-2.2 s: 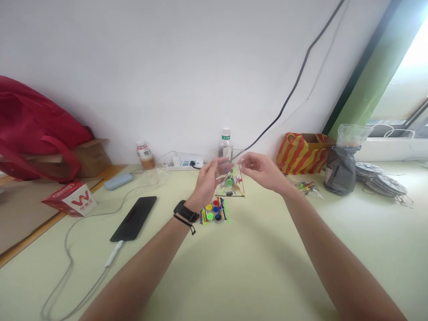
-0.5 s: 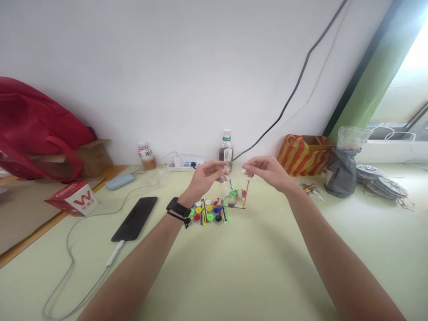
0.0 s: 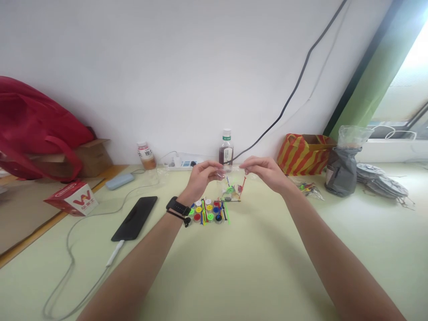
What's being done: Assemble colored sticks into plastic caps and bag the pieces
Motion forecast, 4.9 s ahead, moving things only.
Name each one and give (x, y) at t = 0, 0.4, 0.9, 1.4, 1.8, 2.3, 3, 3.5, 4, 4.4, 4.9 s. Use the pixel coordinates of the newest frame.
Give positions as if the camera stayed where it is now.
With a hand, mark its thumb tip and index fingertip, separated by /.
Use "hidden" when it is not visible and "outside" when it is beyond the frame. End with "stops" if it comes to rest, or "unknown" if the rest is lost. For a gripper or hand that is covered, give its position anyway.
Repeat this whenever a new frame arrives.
clear plastic bag of colored pieces: (232, 185) (232, 184) (235, 184) (232, 181) (233, 181) (231, 183) (229, 188) (235, 201) (269, 194) (294, 189) (294, 189)
white plastic cap: (208, 202) (208, 202) (208, 202) (208, 202) (208, 202) (208, 202) (208, 202) (208, 202) (208, 202) (208, 202) (221, 206)
black plastic cap: (218, 218) (218, 218) (218, 218) (218, 218) (218, 218) (218, 218) (218, 218) (218, 218) (218, 218) (218, 218) (231, 224)
blue plastic cap: (217, 210) (217, 210) (217, 210) (217, 210) (217, 210) (217, 210) (217, 210) (217, 210) (217, 210) (217, 210) (230, 216)
green plastic cap: (210, 217) (210, 217) (210, 217) (210, 217) (210, 217) (210, 217) (210, 217) (210, 217) (210, 217) (210, 217) (222, 221)
yellow plastic cap: (209, 208) (209, 208) (209, 208) (209, 208) (209, 208) (209, 208) (209, 208) (209, 208) (209, 208) (209, 208) (220, 211)
red plastic cap: (216, 203) (216, 203) (216, 203) (216, 203) (216, 203) (216, 203) (216, 203) (216, 203) (216, 203) (216, 203) (229, 208)
blue plastic stick: (224, 211) (224, 211) (224, 211) (224, 211) (224, 211) (224, 211) (224, 211) (224, 211) (224, 211) (224, 211) (238, 216)
red plastic stick: hidden hidden hidden hidden hidden hidden hidden hidden (221, 207) (221, 207) (234, 212)
left hand: (219, 166)/(222, 167) (226, 172)/(225, 167) (222, 172)/(223, 171) (223, 167)/(223, 168) (224, 171)/(224, 164) (222, 169)/(222, 166) (230, 175)/(230, 176) (231, 183)/(223, 186) (230, 184)/(226, 187) (213, 183)/(214, 181) (208, 207)/(211, 201)
right hand: (247, 168)/(241, 170) (241, 170)/(240, 166) (246, 169)/(244, 169) (241, 167)/(242, 166) (243, 169)/(241, 165) (240, 168)/(239, 167) (234, 176)/(234, 181) (236, 185)/(240, 189) (258, 180)/(263, 176) (224, 201)/(219, 195) (215, 217)/(209, 213)

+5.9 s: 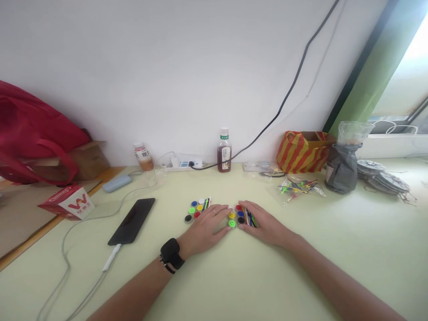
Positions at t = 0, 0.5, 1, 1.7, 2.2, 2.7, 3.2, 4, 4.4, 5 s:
white plastic cap: (227, 208) (223, 206) (223, 206) (220, 215) (224, 234) (228, 231) (228, 231) (231, 221) (231, 219) (233, 225)
green plastic cap: (232, 224) (232, 224) (232, 224) (232, 224) (232, 224) (233, 214) (229, 210) stops
white plastic stick: hidden (244, 209) hidden hidden hidden hidden hidden (228, 220) (227, 223) (236, 225)
black plastic stick: (249, 217) (248, 212) (259, 210) (253, 207) (258, 209) hidden hidden (261, 211) stops
blue plastic stick: (252, 218) (251, 213) hidden hidden hidden hidden hidden (260, 211) stops
green plastic stick: (255, 219) hidden hidden hidden hidden hidden hidden (269, 216) stops
red plastic stick: (246, 216) (244, 210) (242, 205) (241, 200) (245, 202) stops
yellow plastic stick: (248, 217) (246, 211) hidden hidden (248, 206) hidden hidden hidden hidden hidden
left hand: (229, 229)/(235, 211) (215, 216)/(214, 203) (211, 209)/(208, 207) (220, 218)/(226, 215) (232, 239)/(230, 239) (237, 244)/(243, 230) (233, 239)/(232, 228) (239, 229)/(238, 221) (237, 224)/(238, 219) (237, 229)/(236, 229)
right hand: (242, 228)/(238, 203) (248, 221)/(244, 205) (255, 210)/(253, 211) (254, 202)/(253, 206) (251, 211)/(250, 213) (253, 209)/(253, 214) (252, 209)/(253, 215) (242, 218)/(240, 222) stops

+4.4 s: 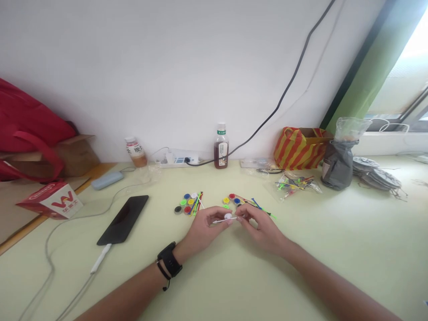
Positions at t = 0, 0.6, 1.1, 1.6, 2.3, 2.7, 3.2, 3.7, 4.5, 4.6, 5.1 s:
white plastic cap: (228, 217) (230, 223) (232, 218) (234, 218) (285, 174) hidden hidden hidden (269, 198) stops
black plastic cap: (240, 213) (240, 213) (240, 213) (240, 213) (240, 213) (241, 207) (235, 226) (229, 220) (229, 217) (228, 219) (232, 222)
white plastic stick: (224, 220) (233, 223) (234, 220) (236, 224) (285, 170) (265, 196) hidden hidden (270, 197) stops
black plastic stick: (259, 209) (259, 209) (259, 209) (259, 209) (259, 209) (259, 209) (257, 206) (252, 194) (225, 221) (225, 221) (235, 222)
left hand: (234, 221)/(235, 217) (234, 227)/(233, 226) (233, 223)/(231, 217) (234, 224)/(232, 219) (239, 244)/(245, 215) (242, 247)/(248, 215) (237, 232)/(243, 228) (236, 227)/(235, 220) (235, 222)/(235, 217) (234, 223)/(235, 218) (238, 229)/(235, 226)
right hand: (241, 218)/(236, 220) (239, 218)/(237, 218) (245, 212)/(241, 194) (238, 216)/(243, 227) (283, 179)/(282, 179) (269, 198)/(269, 201) (257, 207)/(257, 211) (256, 195)/(258, 201) (241, 217)/(235, 214) stops

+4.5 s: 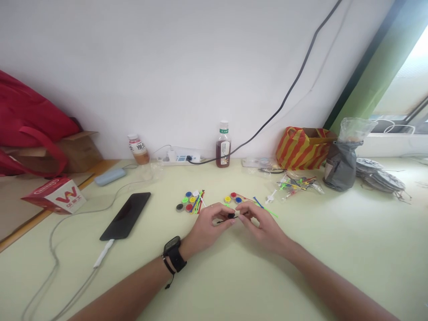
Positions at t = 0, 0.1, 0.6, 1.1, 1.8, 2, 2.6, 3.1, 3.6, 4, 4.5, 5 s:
black plastic cap: (231, 216) (230, 217) (234, 221) (235, 215) (236, 218) (237, 217) (278, 201) (268, 195) stops
black plastic stick: (227, 219) (227, 220) (237, 220) (238, 218) (241, 217) (241, 215) (278, 199) (267, 194) stops
blue plastic stick: (259, 203) (259, 203) (259, 203) (259, 203) (259, 203) (259, 203) (259, 203) (259, 203) (259, 203) (257, 201) (251, 208) (251, 212)
left hand: (236, 221)/(236, 215) (235, 222)/(236, 217) (239, 228)/(236, 224) (236, 220)/(234, 214) (238, 225)/(235, 218) (239, 226)/(235, 218) (236, 218)/(237, 227) (236, 220)/(236, 231) (226, 221)/(233, 209) (226, 219)/(232, 214) (229, 222)/(234, 213) (229, 222)/(234, 209)
right hand: (242, 216)/(236, 212) (242, 216)/(238, 211) (242, 214)/(238, 210) (249, 210)/(248, 186) (237, 219)/(241, 227) (238, 219)/(240, 224) (280, 203)/(283, 206) (270, 196)/(268, 199) (266, 200)/(268, 203) (262, 207)/(261, 209) (255, 210)/(246, 208) (253, 215)/(245, 216)

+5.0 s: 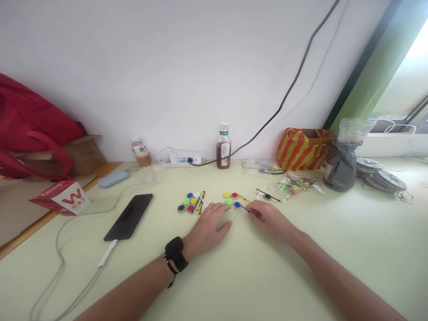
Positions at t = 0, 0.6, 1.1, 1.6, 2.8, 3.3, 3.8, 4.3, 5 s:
blue plastic cap: (237, 205) (226, 211) (232, 216) (234, 218) (239, 222) (235, 215) (233, 212) (232, 210) (238, 216)
blue plastic stick: (249, 210) (244, 213) (233, 218) (236, 216) (239, 228) (237, 216) (235, 214) (234, 213) (239, 218)
green plastic stick: (269, 212) (269, 212) (269, 212) (269, 212) hidden hidden (261, 210) (242, 224) (244, 224)
left hand: (229, 222)/(234, 209) (231, 217)/(231, 211) (238, 221)/(241, 218) (238, 223)/(237, 218) (240, 228)/(239, 222) (235, 219)/(235, 211) (234, 214)/(232, 209) (234, 214)/(231, 208) (238, 221)/(235, 216)
right hand: (253, 215)/(246, 216) (247, 212)/(243, 215) (242, 219)/(239, 219) (244, 210)/(237, 206) (247, 207)/(242, 200) (245, 217)/(245, 217) (261, 208)/(263, 209) (247, 216)/(242, 212) (240, 220)/(237, 220)

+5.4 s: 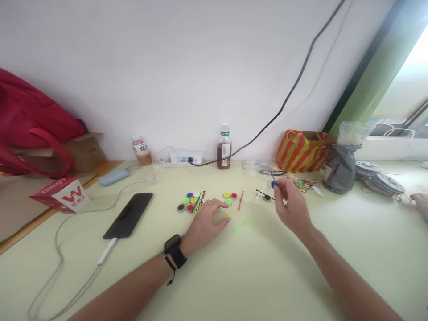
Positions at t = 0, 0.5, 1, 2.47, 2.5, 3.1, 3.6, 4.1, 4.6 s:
blue plastic cap: (274, 184) (268, 208) stops
green plastic cap: (228, 202) (228, 202) (228, 202) (228, 214) (227, 214) (232, 218) (233, 218) (233, 218) (235, 221)
blue plastic stick: (274, 180) (266, 205) (270, 207) stops
green plastic stick: (245, 223) (245, 223) (242, 227) (249, 203) (249, 203) (231, 216) (231, 220) (235, 217) (237, 221)
left hand: (229, 218)/(230, 210) (227, 219)/(230, 222) (226, 218)/(227, 221) (228, 220)/(234, 211) (228, 219)/(233, 213) (239, 225)/(239, 215) (238, 223)/(241, 219) (237, 223)/(240, 216) (239, 228)/(240, 224)
right hand: (275, 190)/(273, 189) (273, 208)/(274, 212) (247, 225)/(246, 233) (257, 207)/(250, 205) (257, 207)/(250, 205) (243, 217)/(236, 214) (241, 217)/(240, 215) (241, 217)/(240, 219) (242, 217)/(239, 212)

